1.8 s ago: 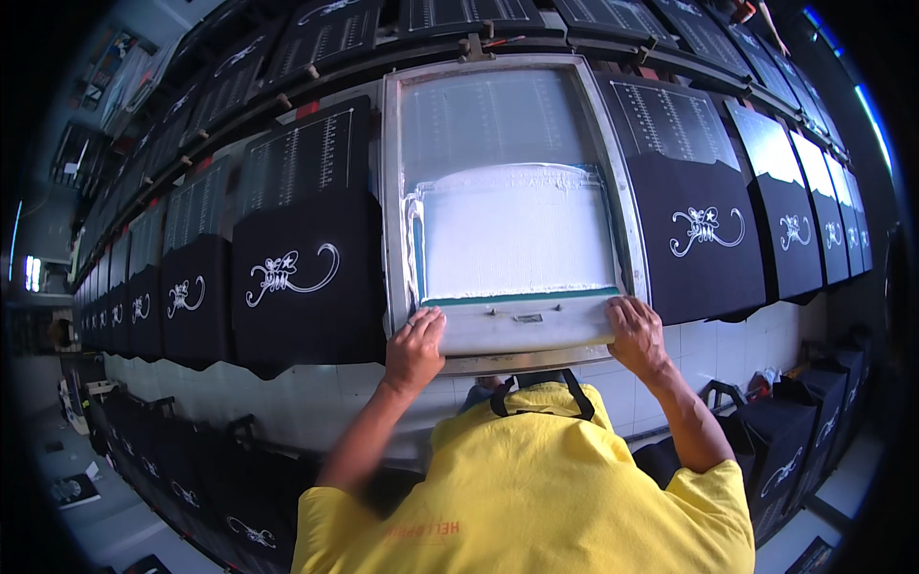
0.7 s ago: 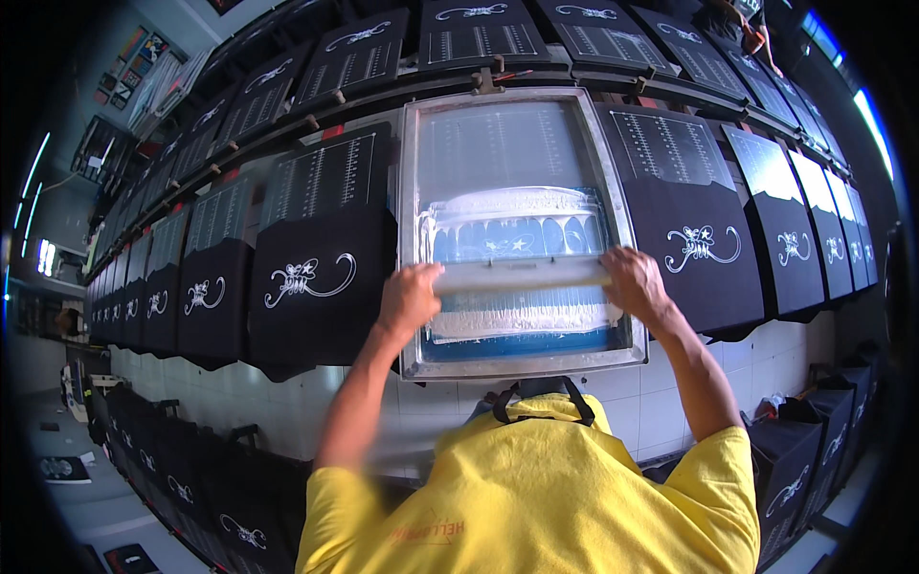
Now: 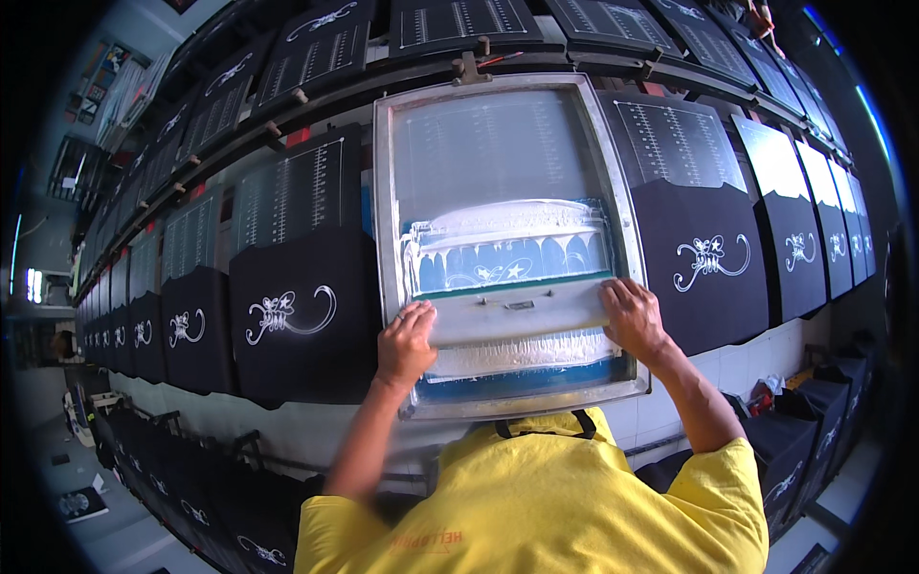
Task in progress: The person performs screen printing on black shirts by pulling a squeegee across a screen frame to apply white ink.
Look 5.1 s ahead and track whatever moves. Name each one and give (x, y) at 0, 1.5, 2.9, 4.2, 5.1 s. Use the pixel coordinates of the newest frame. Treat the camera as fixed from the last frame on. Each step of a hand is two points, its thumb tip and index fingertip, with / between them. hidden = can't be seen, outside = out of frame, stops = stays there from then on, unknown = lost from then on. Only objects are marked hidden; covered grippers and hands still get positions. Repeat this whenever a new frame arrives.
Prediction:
metal squeegee with green blade: (517, 310) (521, 371) (516, 377) (521, 362) (524, 365)
left hand: (424, 327)/(432, 311) (427, 392)/(439, 372) (385, 354)/(381, 353) (393, 334)/(396, 352) (391, 336)/(394, 345)
right hand: (608, 317)/(606, 292) (611, 372)/(608, 358) (642, 325)/(640, 316) (654, 311)/(650, 304) (655, 315)/(651, 307)

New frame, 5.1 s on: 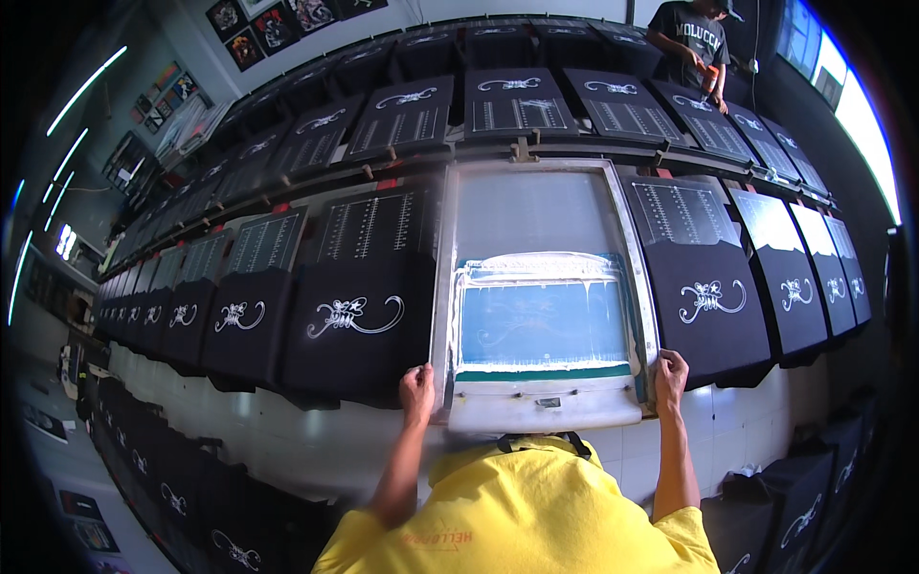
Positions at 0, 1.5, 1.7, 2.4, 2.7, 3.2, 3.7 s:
metal squeegee with green blade: (544, 400) (541, 398) (540, 399) (545, 397) (542, 397) (544, 383) (541, 320)
left hand: (427, 364)/(427, 377) (426, 364)/(422, 375) (429, 362)/(423, 371) (433, 365)/(426, 366) (469, 434)/(472, 406) (465, 391)/(473, 382) (462, 328)/(473, 314)
right hand: (661, 358)/(657, 352) (656, 355)/(652, 349) (654, 355)/(650, 350) (659, 349)/(660, 334) (618, 417)/(616, 383) (627, 390)/(622, 370) (618, 333)/(615, 312)

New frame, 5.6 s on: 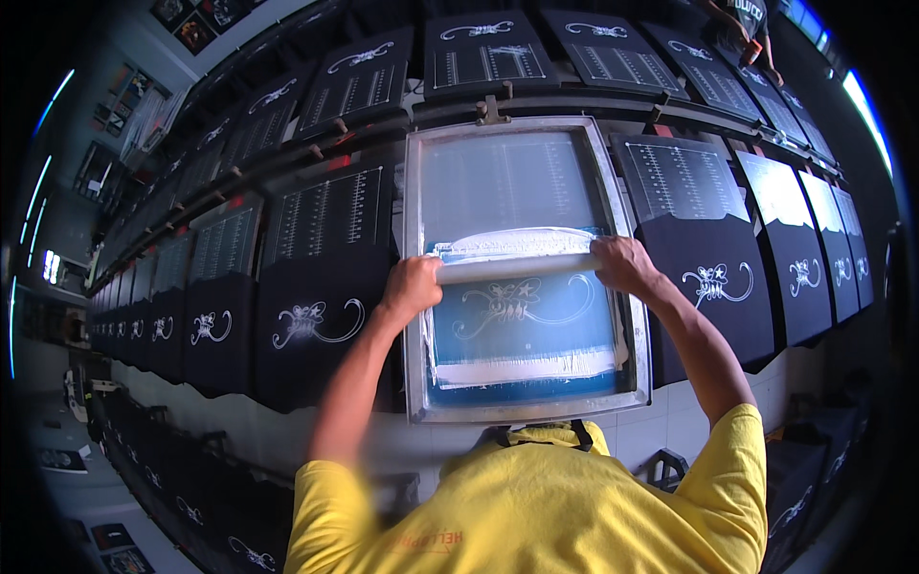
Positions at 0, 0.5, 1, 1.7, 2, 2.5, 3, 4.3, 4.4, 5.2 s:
aluminum screen printing frame: (518, 258) (518, 258) (518, 258) (515, 261) (515, 260) (513, 259) (521, 257) (693, 248) stops
metal squeegee with green blade: (514, 265) (524, 316) (526, 390) (521, 394) (520, 394) (521, 397) (522, 396) (705, 361) stops
left hand: (430, 279)/(440, 269) (426, 327)/(437, 312) (441, 409)/(453, 387) (397, 366)/(393, 357) (396, 358)/(392, 359) (399, 358)/(396, 371) (389, 360)/(395, 361) (611, 338)/(604, 355) stops
right hand: (603, 265)/(600, 257) (619, 310)/(616, 301) (600, 403)/(605, 378) (641, 359)/(645, 339) (639, 344)/(638, 330) (640, 345)/(640, 331) (642, 345)/(641, 329) (768, 316)/(764, 306) stops

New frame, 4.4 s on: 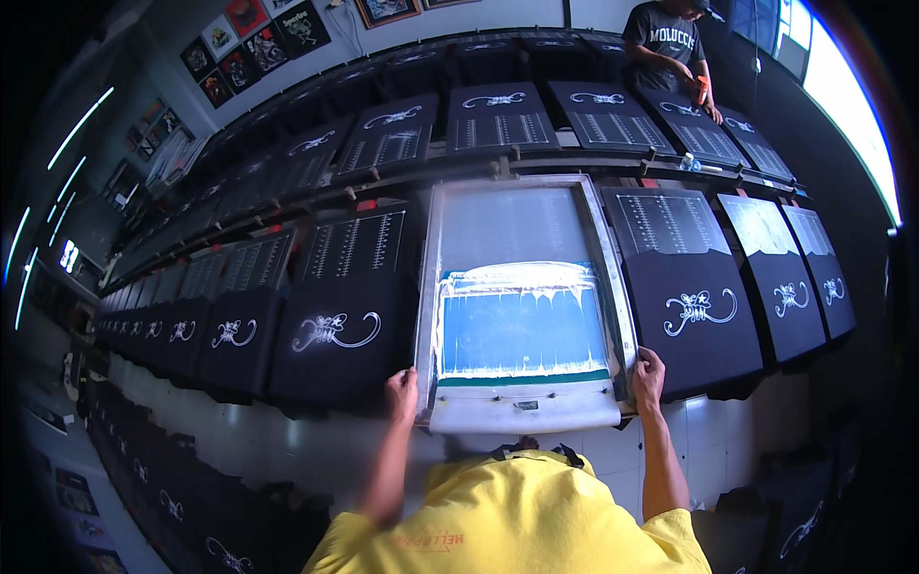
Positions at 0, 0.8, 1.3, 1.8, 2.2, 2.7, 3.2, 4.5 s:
metal squeegee with green blade: (526, 403) (519, 405) (520, 407) (518, 402) (525, 390) (523, 354) (526, 282) (529, 403)
left hand: (412, 367)/(411, 382) (409, 370)/(409, 382) (413, 369)/(407, 381) (471, 424)/(476, 441) (519, 429)/(533, 444) (521, 421)/(538, 435) (525, 427)/(526, 447) (529, 437)/(531, 438)
right hand: (640, 359)/(637, 348) (633, 360)/(630, 348) (631, 357)/(629, 349) (579, 406)/(575, 378) (565, 407)/(552, 380) (553, 365)/(551, 349) (549, 289)/(547, 275) (543, 436)/(545, 400)

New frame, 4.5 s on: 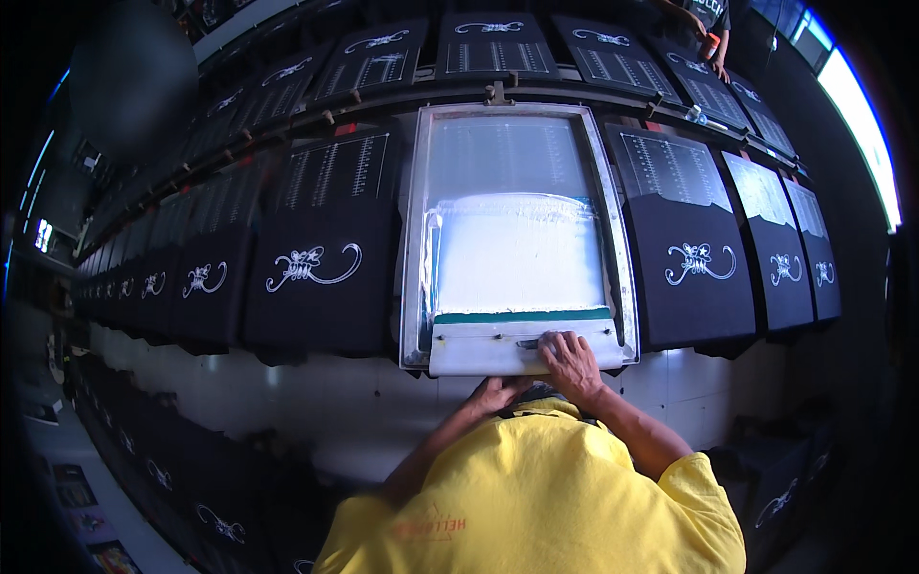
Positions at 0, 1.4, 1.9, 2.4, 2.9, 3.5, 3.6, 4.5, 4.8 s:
metal squeegee with green blade: (526, 344) (522, 345) (524, 341) (522, 310) (524, 324) (519, 233) (518, 230) (521, 331) (521, 314)
left hand: (525, 381)/(526, 382) (401, 318)/(396, 320) (448, 380)/(455, 343) (434, 316)/(444, 308) (441, 331)/(447, 320) (438, 242)/(447, 231) (439, 232)/(446, 225) (437, 339)/(447, 325) (439, 319)/(447, 307)
right hand: (540, 380)/(543, 342) (633, 305)/(633, 299) (606, 366)/(593, 327) (608, 310)/(605, 301) (606, 334)/(602, 316) (594, 245)/(592, 231) (592, 237)/(591, 226) (606, 344)/(601, 324) (604, 331)/(599, 306)

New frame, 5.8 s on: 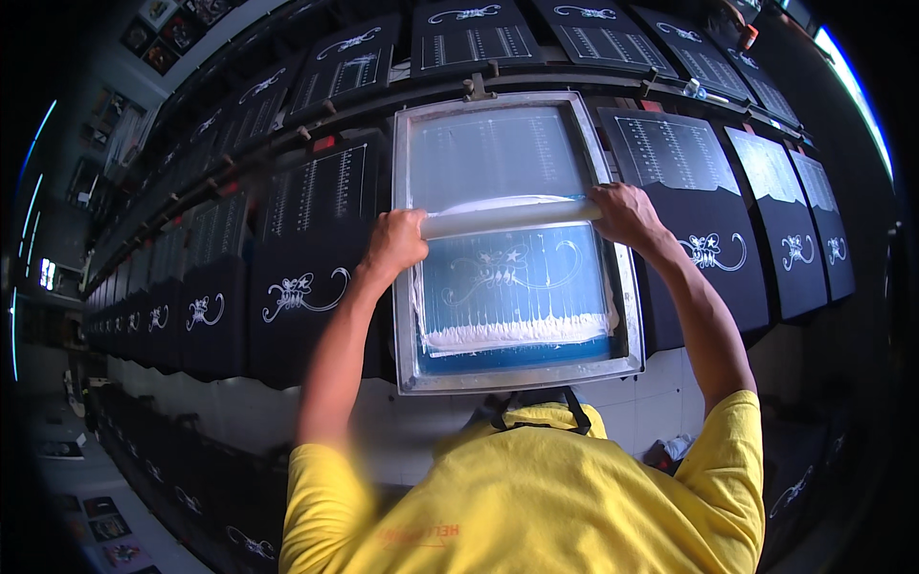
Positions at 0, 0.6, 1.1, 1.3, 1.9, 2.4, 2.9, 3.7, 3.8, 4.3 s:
aluminum screen printing frame: (508, 230) (508, 230) (508, 230) (508, 230) (506, 229) (504, 231) (502, 227) (531, 225) (551, 220) (665, 224)
metal squeegee with green blade: (510, 218) (524, 360) (519, 347) (520, 359) (520, 361) (514, 366) (514, 363) (542, 366) (565, 364) (688, 350)
left hand: (415, 233)/(423, 227) (435, 373)/(444, 359) (433, 364)/(442, 347) (437, 383)/(444, 357) (416, 354)/(403, 332) (392, 340)/(386, 338) (389, 335)/(391, 337) (401, 341)/(406, 339) (421, 341)/(424, 338) (576, 331)/(571, 329)
right hand: (601, 217)/(595, 208) (613, 362)/(609, 348) (606, 353)/(601, 332) (596, 376)/(597, 344) (636, 326)/(642, 306) (634, 314)/(629, 309) (634, 306)/(630, 307) (662, 304)/(657, 299) (679, 302)/(674, 296) (760, 298)/(755, 293)

